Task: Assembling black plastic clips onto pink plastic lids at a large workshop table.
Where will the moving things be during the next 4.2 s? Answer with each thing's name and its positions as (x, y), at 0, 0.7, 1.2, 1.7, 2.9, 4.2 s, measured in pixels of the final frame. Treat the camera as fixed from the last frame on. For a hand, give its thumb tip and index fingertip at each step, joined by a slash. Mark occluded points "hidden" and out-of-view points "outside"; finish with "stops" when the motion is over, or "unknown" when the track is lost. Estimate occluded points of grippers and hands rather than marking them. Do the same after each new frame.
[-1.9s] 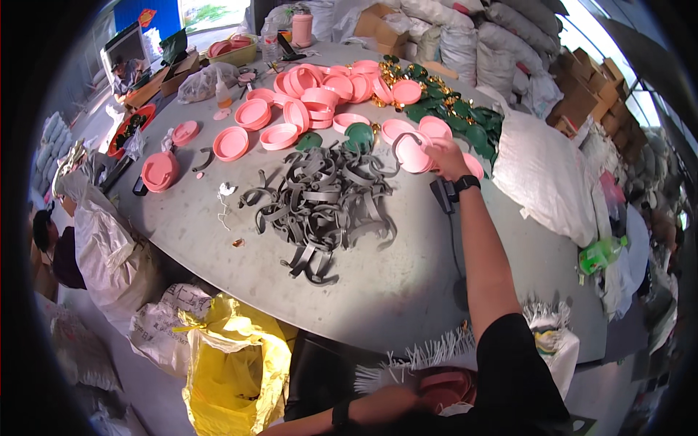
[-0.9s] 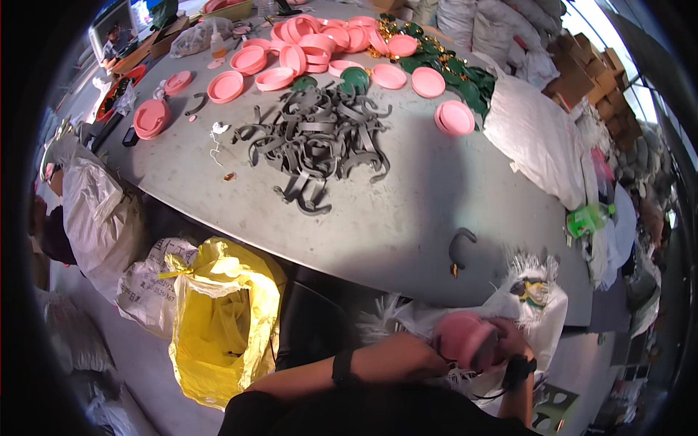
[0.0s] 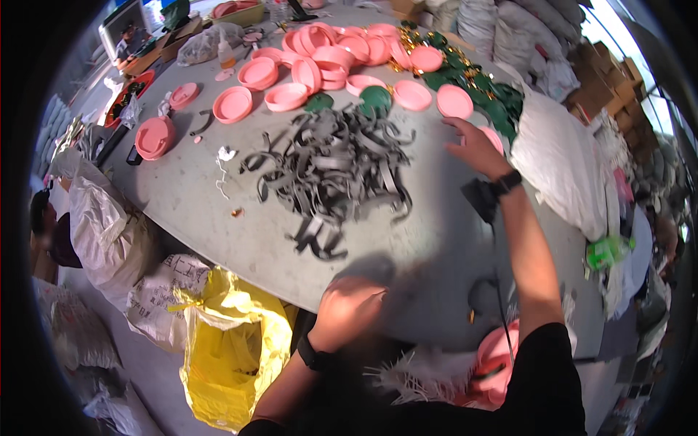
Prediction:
bunch of pink lids with black clips: (411, 95) (469, 102) (453, 94) (482, 79) (470, 91) (578, 191)
right hand: (450, 148)/(444, 126) (491, 100)/(485, 109) (464, 92)/(463, 97) (495, 84)/(491, 83) (463, 111)/(462, 88) (560, 220)/(565, 210)

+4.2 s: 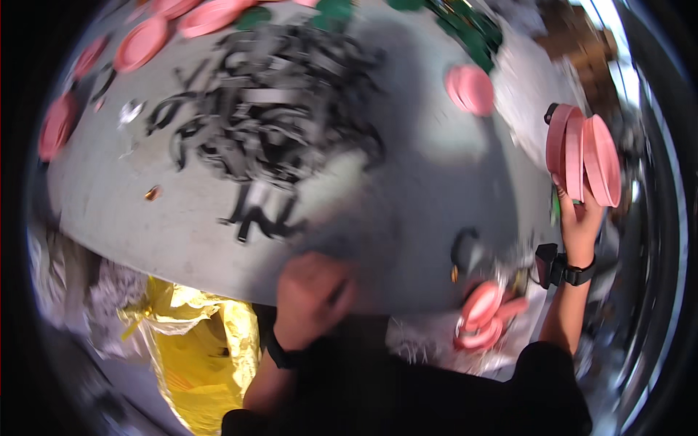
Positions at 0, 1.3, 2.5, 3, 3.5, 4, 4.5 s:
white woven sack with frayed rim: (464, 338) (472, 371) (463, 349) (479, 358) (471, 350) (487, 345) (507, 356)
bunch of pink lids with black clips: (581, 155) (470, 312) (470, 312) (470, 312) (463, 308) (472, 316) (483, 357)
stacked pink lids with black clip: (469, 89) (469, 89) (533, 252) (499, 328) hidden hidden hidden
left hand: (346, 282)/(352, 270) (440, 397)/(449, 380) (394, 337)/(396, 318) (410, 322)/(407, 312) (408, 330)/(415, 317) (416, 322)/(424, 310) (428, 335)/(424, 319)
right hand: (560, 182)/(566, 172) (526, 373)/(521, 372) (538, 282)/(541, 277) (516, 342)/(523, 323) (458, 299)/(470, 263) (462, 310)/(476, 278) (473, 356)/(484, 330)

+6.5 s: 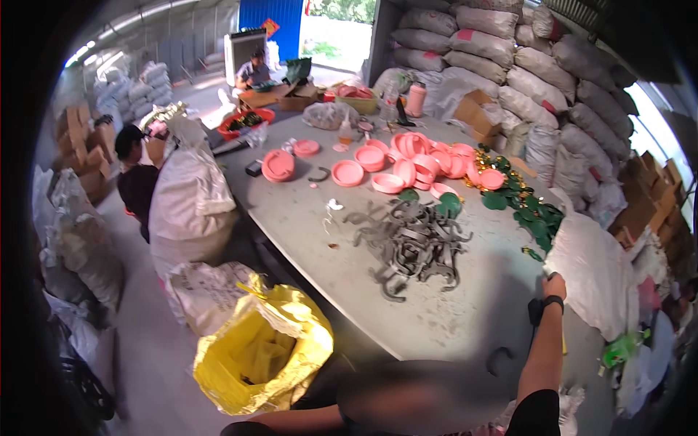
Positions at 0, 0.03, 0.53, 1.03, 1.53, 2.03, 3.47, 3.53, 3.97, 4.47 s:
white woven sack with frayed rim: (534, 414) (529, 415) (473, 401) (465, 415) (468, 417) (475, 412) (472, 435) (469, 435) (471, 435) (486, 430)
curved black plastic clip: (497, 358) (497, 358) (523, 345) (531, 337) (519, 342) (511, 338) (522, 324) stops
left hand: (434, 409)/(439, 407) (436, 408)/(443, 404) (439, 376)/(445, 366) (428, 376)/(433, 368) (432, 374)/(436, 368) (432, 374)/(436, 368) (447, 368)/(445, 363) (447, 370)/(444, 364) (443, 373)/(443, 367) (469, 390)/(484, 356)
right hand: (544, 281)/(548, 281) (540, 279)/(544, 279) (539, 268)/(535, 274) (544, 264)/(539, 267) (528, 266)/(529, 265) (527, 264)/(526, 267) outside outside outside (540, 432)/(553, 422)

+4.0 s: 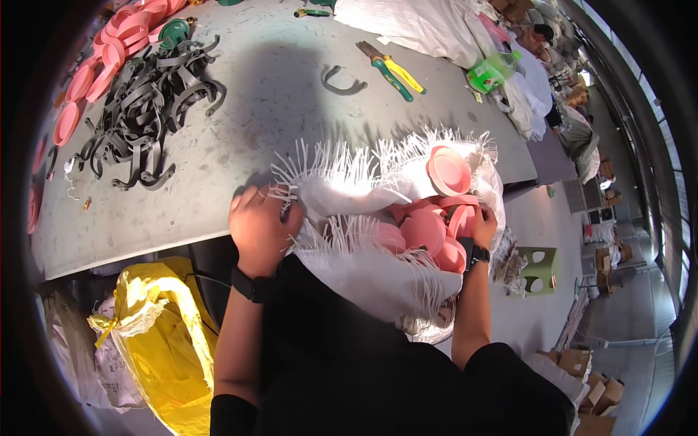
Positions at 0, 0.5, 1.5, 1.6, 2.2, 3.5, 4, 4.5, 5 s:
white woven sack with frayed rim: (393, 234) (405, 231) (444, 188) (445, 193) (439, 237) (455, 253) (447, 253) (461, 258) (526, 252)
left hand: (292, 205)/(285, 199) (339, 201)/(318, 149) (366, 233)/(363, 214) (364, 235)/(361, 217) (342, 237)/(336, 216) (348, 217)/(343, 214) (342, 221)/(339, 214) (408, 214)/(398, 201) (483, 149)/(475, 164)
right hand: (478, 208)/(476, 207) (463, 186)/(468, 168) (373, 137)/(371, 142) (377, 144)/(375, 149) (462, 262)/(470, 253) (525, 310)/(509, 315) (506, 300)/(498, 310) (509, 309)/(499, 310) (565, 329)/(558, 326)

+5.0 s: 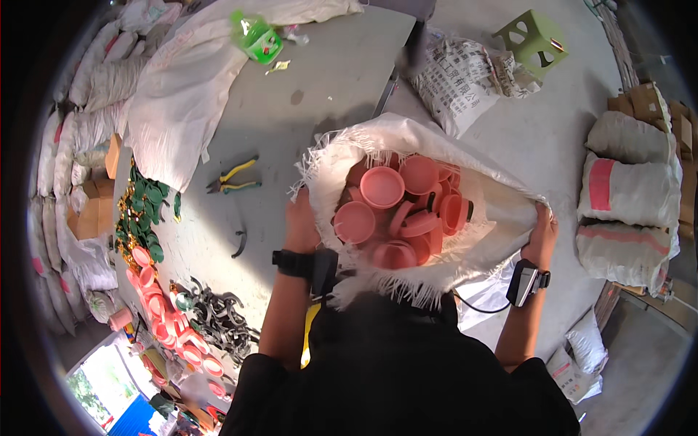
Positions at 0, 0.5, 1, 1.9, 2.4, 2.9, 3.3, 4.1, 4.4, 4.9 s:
white woven sack with frayed rim: (414, 207) (449, 190) (456, 181) (446, 173) (478, 144) (496, 154) (440, 168) (501, 141) (453, 164) (442, 166)
left hand: (307, 189)/(320, 188) (398, 207)/(396, 217) (393, 147)/(394, 143) (371, 147)/(372, 146) (367, 80)/(369, 69) (358, 68)/(357, 50) (341, 104)/(337, 96) (344, 47)/(369, 50) (339, 107)/(336, 106) (342, 159)/(343, 150)
right hand: (540, 205)/(532, 202) (563, 203)/(557, 205) (547, 218)/(540, 214) (536, 224)/(534, 219) (583, 207)/(570, 198) (579, 207)/(570, 194) (526, 206)/(518, 204) (585, 216)/(568, 203) (504, 202)/(494, 207) (452, 206)/(456, 200)

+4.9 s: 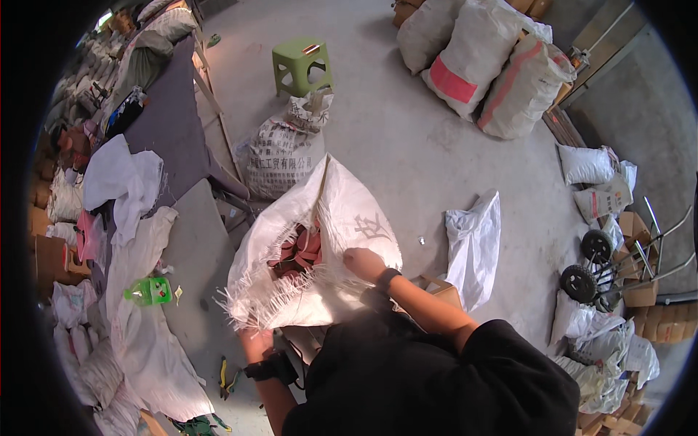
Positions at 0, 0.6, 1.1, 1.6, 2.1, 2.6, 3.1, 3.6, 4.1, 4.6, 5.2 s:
white woven sack with frayed rim: (311, 251) (297, 274) (323, 273) (350, 256) (351, 266) (336, 272) (337, 271) (326, 262) (324, 243) (333, 257) (318, 275)
left hand: (257, 314)/(255, 307) (228, 328)/(199, 317) (367, 335)/(368, 321) (408, 341)/(425, 329) (382, 331)/(392, 320) (400, 340)/(396, 337) (346, 320)/(338, 318) (288, 255)/(286, 247) (262, 185)/(244, 168) (293, 268)/(287, 257) (327, 307)/(315, 298)
right hand: (344, 264)/(345, 256) (348, 216)/(339, 206) (407, 264)/(413, 247) (532, 202)/(530, 199) (598, 185)/(597, 179) (362, 263)/(360, 239) (370, 233)/(369, 229) (360, 185)/(363, 186) (345, 133)/(341, 121) (379, 223)/(380, 205) (336, 224)/(337, 231)

